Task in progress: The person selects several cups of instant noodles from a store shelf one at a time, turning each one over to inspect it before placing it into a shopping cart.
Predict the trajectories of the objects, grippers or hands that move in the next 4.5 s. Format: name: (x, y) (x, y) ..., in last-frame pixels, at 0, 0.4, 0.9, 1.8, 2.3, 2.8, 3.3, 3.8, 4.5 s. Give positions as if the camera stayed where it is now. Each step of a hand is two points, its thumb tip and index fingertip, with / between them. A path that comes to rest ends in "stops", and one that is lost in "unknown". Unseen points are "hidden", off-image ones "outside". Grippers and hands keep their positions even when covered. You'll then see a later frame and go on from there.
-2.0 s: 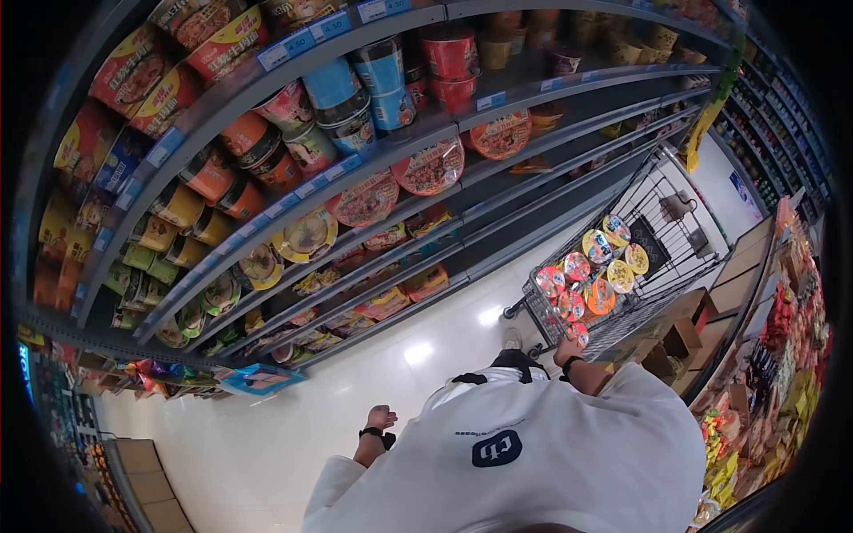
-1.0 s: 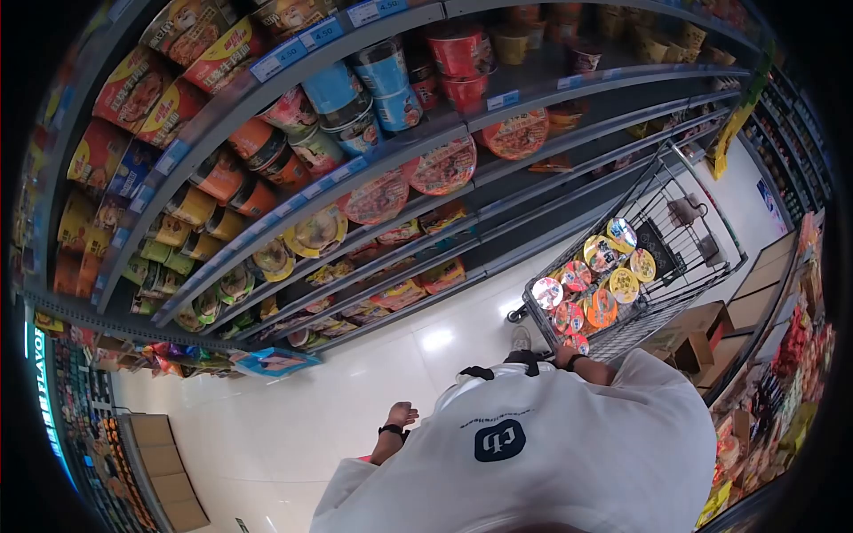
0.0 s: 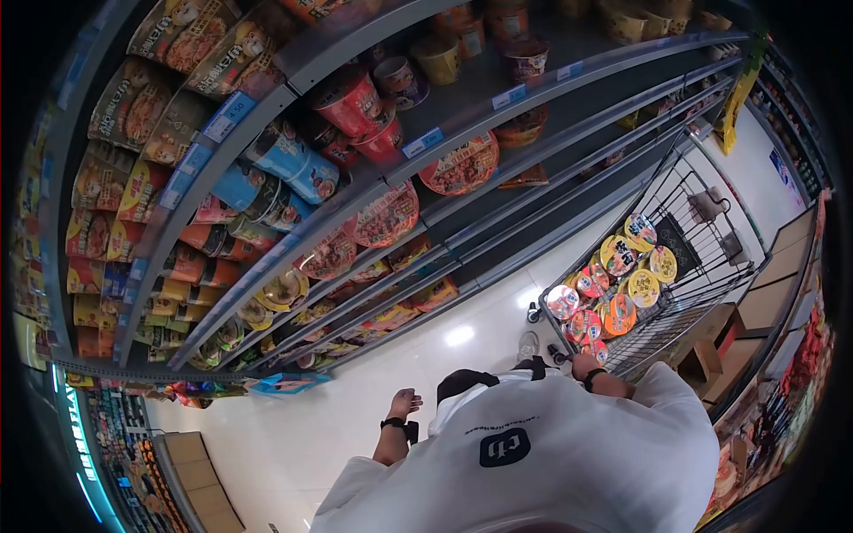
wire shopping cart: (646, 261) (653, 261) (656, 259) (670, 247) stops
purple noodle cup: (526, 59) (526, 59) (526, 59) (526, 59) (525, 40) (503, 141) (478, 215) (444, 242) (461, 235)
left hand: (411, 388)/(414, 390) (421, 401)/(426, 404) (414, 364)/(418, 366) (534, 86)/(498, 71) (539, 65)/(492, 40) (491, 142)/(478, 133) (475, 223)/(454, 191) (432, 249)/(429, 224) (428, 235)/(456, 219)
right hand: (574, 365)/(572, 364) (582, 361)/(579, 357) (574, 317)/(580, 320) (547, 73)/(556, 51) (549, 55)/(557, 21) (538, 133)/(530, 121) (489, 219)/(511, 181) (456, 255)/(475, 218) (483, 250)/(497, 217)

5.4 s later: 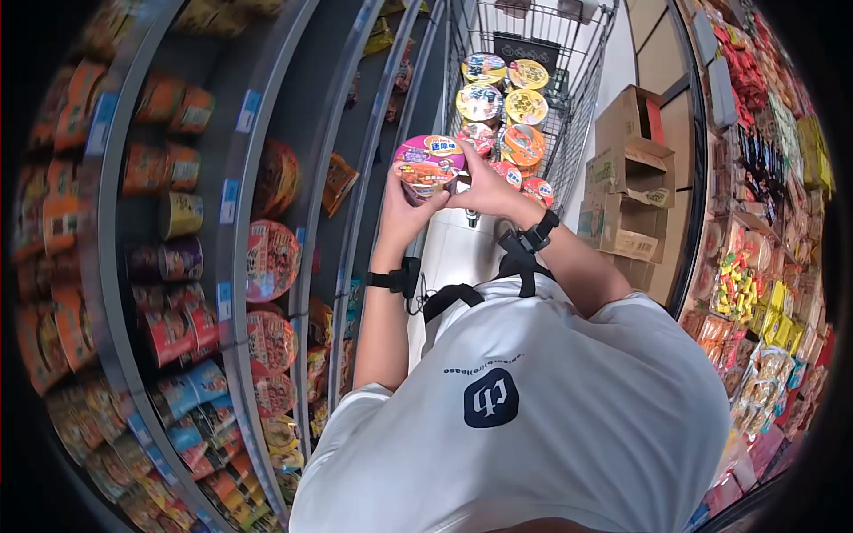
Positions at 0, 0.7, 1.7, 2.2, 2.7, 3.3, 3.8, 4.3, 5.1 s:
wire shopping cart: (514, 100) (514, 100) (514, 100) (510, 84) (493, 90) (500, 112) (503, 119) (496, 129) (488, 155)
purple noodle cup: (428, 168) (541, 186) (533, 189) stops
left hand: (442, 189)/(413, 162) (538, 202)/(532, 183) (480, 187)/(483, 195) (395, 326)/(392, 329) (457, 368)/(463, 369) (456, 406)/(453, 408) (462, 392)/(456, 390) (448, 429)/(453, 431) (452, 420)/(456, 415)
right hand: (442, 201)/(446, 137) (552, 182)/(560, 164) (537, 207)/(533, 197) (519, 209)/(516, 211) (521, 213)/(519, 210) (525, 228)/(516, 198) (518, 226)/(512, 212) (503, 225)/(501, 212) (501, 254)/(499, 248)

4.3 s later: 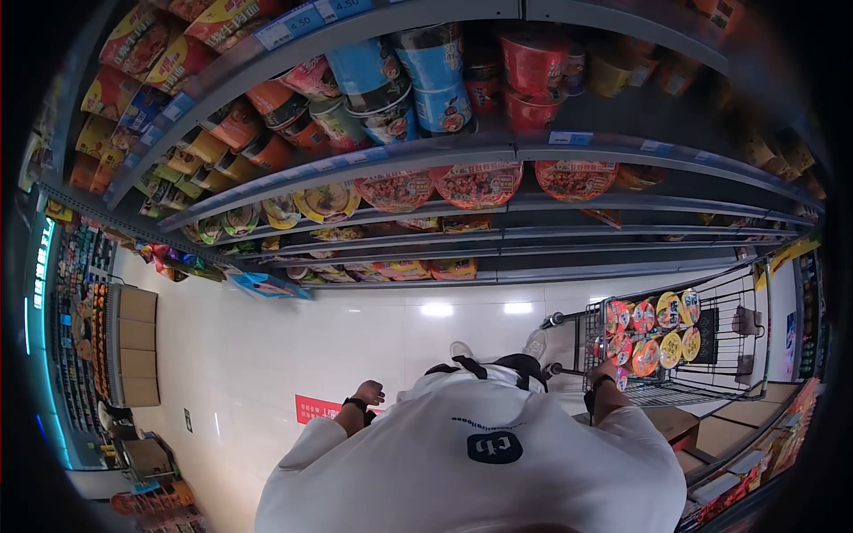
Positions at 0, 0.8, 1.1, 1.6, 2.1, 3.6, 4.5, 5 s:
wire shopping cart: (669, 338) (655, 340) (643, 342) (623, 342) (615, 339) (637, 347) stops
blue and black noodle cup: (431, 56) (431, 56) (431, 56) (431, 56) (431, 56) (435, 56) (432, 200) (415, 200)
left hand: (380, 386)/(381, 391) (393, 386)/(396, 387) (393, 415)/(391, 413) (336, 366)/(339, 367) (361, 351)/(364, 351) (427, 93)/(389, 56) (397, 217)/(409, 206) (384, 227)/(395, 193)
right hand: (598, 369)/(606, 363) (577, 376)/(579, 372) (562, 380)/(565, 377) (530, 389)/(541, 382) (524, 372)/(530, 375) (401, 63)/(476, 19) (440, 193)/(436, 176) (421, 200)/(464, 167)

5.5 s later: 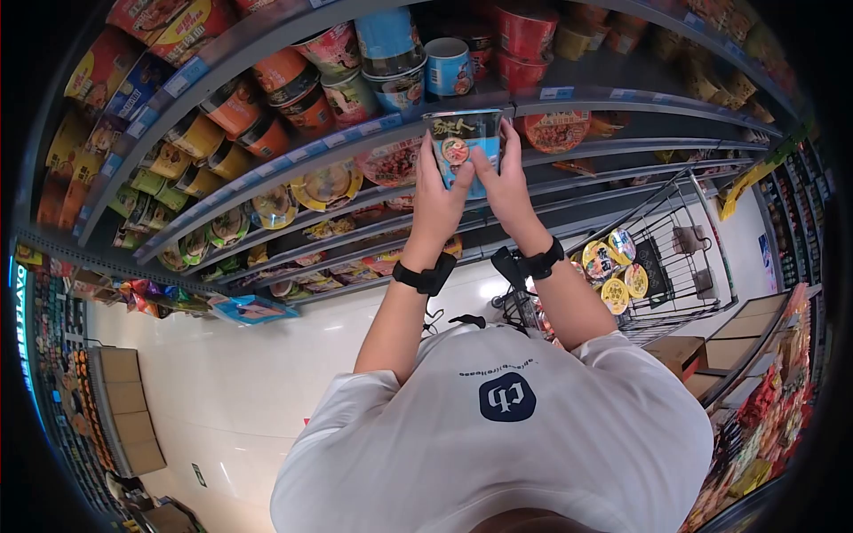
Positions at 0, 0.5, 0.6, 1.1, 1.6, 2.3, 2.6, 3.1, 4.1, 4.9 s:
blue and black noodle cup: (465, 152) (455, 159) (441, 163) (434, 189) (472, 206) (595, 261) (617, 288) (623, 302) (633, 317) (629, 317)
left hand: (469, 161)/(433, 132) (429, 167)/(414, 148) (429, 174)/(407, 151) (406, 210)/(374, 175) (458, 224)/(455, 204) (602, 295)/(607, 251) (611, 303)/(632, 273) (617, 289)/(635, 280) (634, 308)/(643, 300) (648, 296)/(653, 300)
right hand: (480, 146)/(493, 122) (456, 159)/(477, 127) (449, 161)/(466, 130) (424, 188)/(443, 167) (479, 218)/(484, 189) (613, 299)/(635, 269) (622, 306)/(664, 297) (624, 290)/(647, 310) (635, 318)/(632, 324) (629, 321)/(629, 321)

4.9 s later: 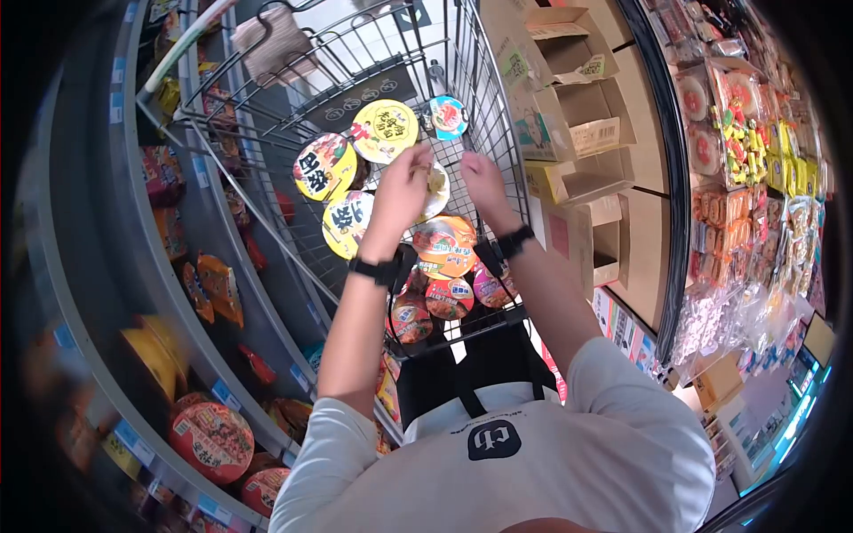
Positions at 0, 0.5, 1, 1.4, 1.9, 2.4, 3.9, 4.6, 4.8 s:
wire shopping cart: (386, 180) (386, 180) (378, 216) (382, 188) (386, 179) (382, 150) stops
left hand: (419, 171)/(426, 149) (362, 332)/(365, 323) (402, 425)/(397, 417) (466, 457)/(472, 456) (455, 457)/(453, 453) outside outside outside outside
right hand: (463, 166)/(462, 158) (472, 273)/(468, 263) (461, 348)/(468, 340) (484, 330)/(476, 312) (477, 323)/(471, 305) outside outside outside outside

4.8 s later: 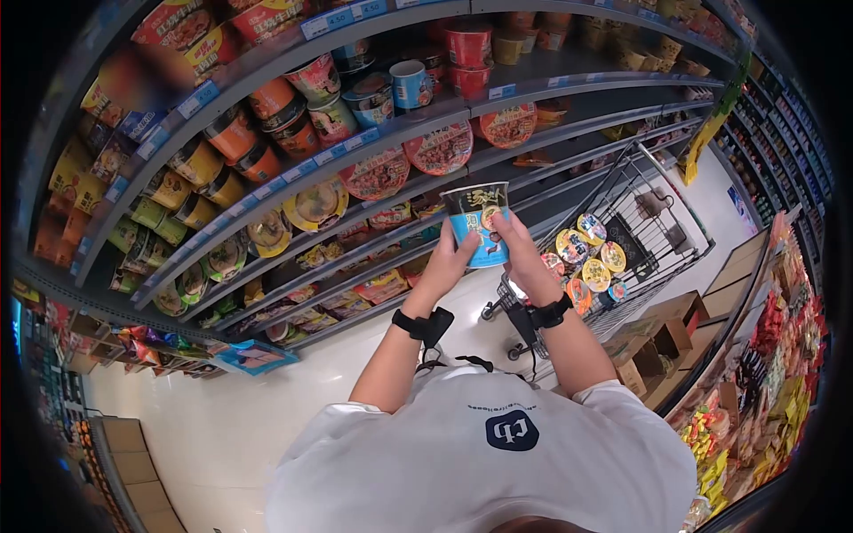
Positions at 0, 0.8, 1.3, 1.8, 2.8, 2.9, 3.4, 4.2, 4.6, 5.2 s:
blue and black noodle cup: (478, 224) (537, 253) (544, 263) (556, 271) (530, 260) (527, 255) (500, 207) (515, 211) (543, 217) (612, 255)
left hand: (469, 230)/(464, 214) (515, 258)/(519, 245) (534, 273)/(526, 248) (554, 279)/(539, 247) (521, 261)/(507, 239) (507, 252)/(499, 232) (487, 208)/(473, 183) (509, 216)/(500, 186) (537, 223)/(533, 195) (605, 257)/(607, 246)
right hand: (493, 215)/(478, 209) (569, 260)/(556, 240) (572, 270)/(553, 248) (586, 278)/(570, 251) (562, 255)/(552, 232) (552, 251)/(549, 226) (518, 200)/(525, 183) (515, 209)/(548, 201) (544, 219)/(574, 216) (614, 264)/(624, 266)

